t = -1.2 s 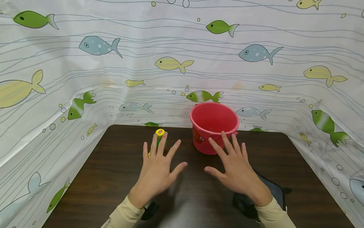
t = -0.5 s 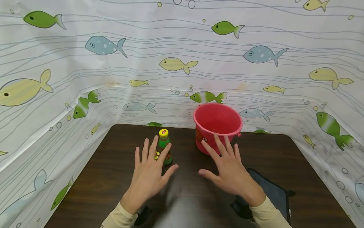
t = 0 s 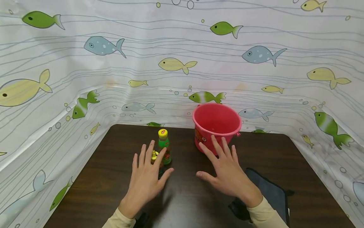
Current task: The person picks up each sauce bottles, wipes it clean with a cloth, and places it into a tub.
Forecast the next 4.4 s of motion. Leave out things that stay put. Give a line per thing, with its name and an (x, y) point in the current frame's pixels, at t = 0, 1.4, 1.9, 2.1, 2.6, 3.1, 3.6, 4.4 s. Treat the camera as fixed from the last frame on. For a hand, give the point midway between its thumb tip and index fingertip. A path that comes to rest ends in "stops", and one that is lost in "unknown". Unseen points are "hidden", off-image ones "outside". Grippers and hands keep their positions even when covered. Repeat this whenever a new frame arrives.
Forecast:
sauce bottle with yellow cap: (157, 166) (191, 177) (198, 182) stops
dark grey cloth: (268, 193) (268, 193) (268, 193) (268, 193) (263, 193) (262, 194) (262, 193) (263, 187)
left hand: (164, 160) (192, 168) (201, 169) stops
right hand: (195, 160) (203, 167) (219, 174) (227, 177) (237, 192) (236, 194) (241, 195) (256, 175)

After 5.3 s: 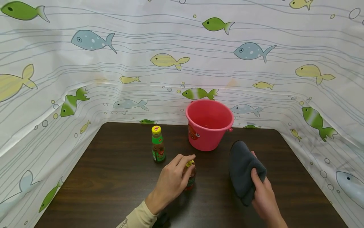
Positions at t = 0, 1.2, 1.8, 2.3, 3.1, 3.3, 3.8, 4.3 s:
dark grey cloth: (245, 172) (197, 174) (195, 170) (195, 170) (199, 180) (200, 182) stops
right hand: (249, 159) (189, 160) (186, 160) (187, 162) (191, 170) (192, 173) (197, 178) (195, 178)

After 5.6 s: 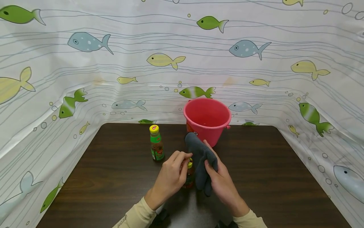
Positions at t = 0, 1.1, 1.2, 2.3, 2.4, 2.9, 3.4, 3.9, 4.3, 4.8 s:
dark grey cloth: (202, 163) (201, 170) (200, 170) (193, 168) (193, 168) (194, 171) (196, 177) (197, 180) (198, 178) (199, 168)
right hand: (199, 151) (195, 157) (193, 157) (187, 159) (187, 159) (187, 162) (190, 172) (195, 176) (189, 170) (195, 157)

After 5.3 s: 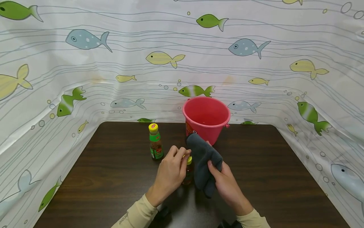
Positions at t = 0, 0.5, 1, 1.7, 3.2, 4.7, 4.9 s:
dark grey cloth: (204, 163) (202, 170) (197, 172) (192, 170) (196, 178) (204, 169) (203, 170)
right hand: (202, 152) (198, 157) (190, 163) (185, 159) (187, 164) (200, 151) (199, 151)

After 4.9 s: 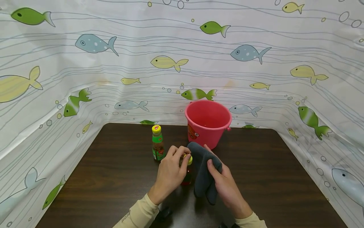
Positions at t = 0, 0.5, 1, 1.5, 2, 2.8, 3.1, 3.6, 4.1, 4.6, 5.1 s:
dark grey cloth: (205, 171) (200, 174) (193, 173) (194, 175) (195, 180) (197, 185) (197, 181) (200, 168) (204, 170) (203, 173) (199, 177)
right hand: (201, 153) (194, 156) (186, 158) (188, 160) (192, 167) (191, 171) (191, 162) (197, 153) (202, 153) (199, 155) (193, 157)

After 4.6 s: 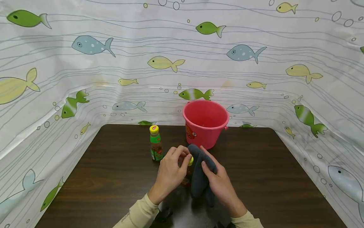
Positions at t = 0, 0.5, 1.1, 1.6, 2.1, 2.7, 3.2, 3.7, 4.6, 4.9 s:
dark grey cloth: (201, 172) (197, 176) (195, 174) (195, 178) (196, 182) (197, 185) (197, 183) (203, 167) (204, 175) (200, 178)
right hand: (196, 155) (190, 156) (187, 157) (188, 161) (191, 166) (193, 174) (191, 160) (202, 149) (200, 154) (193, 158)

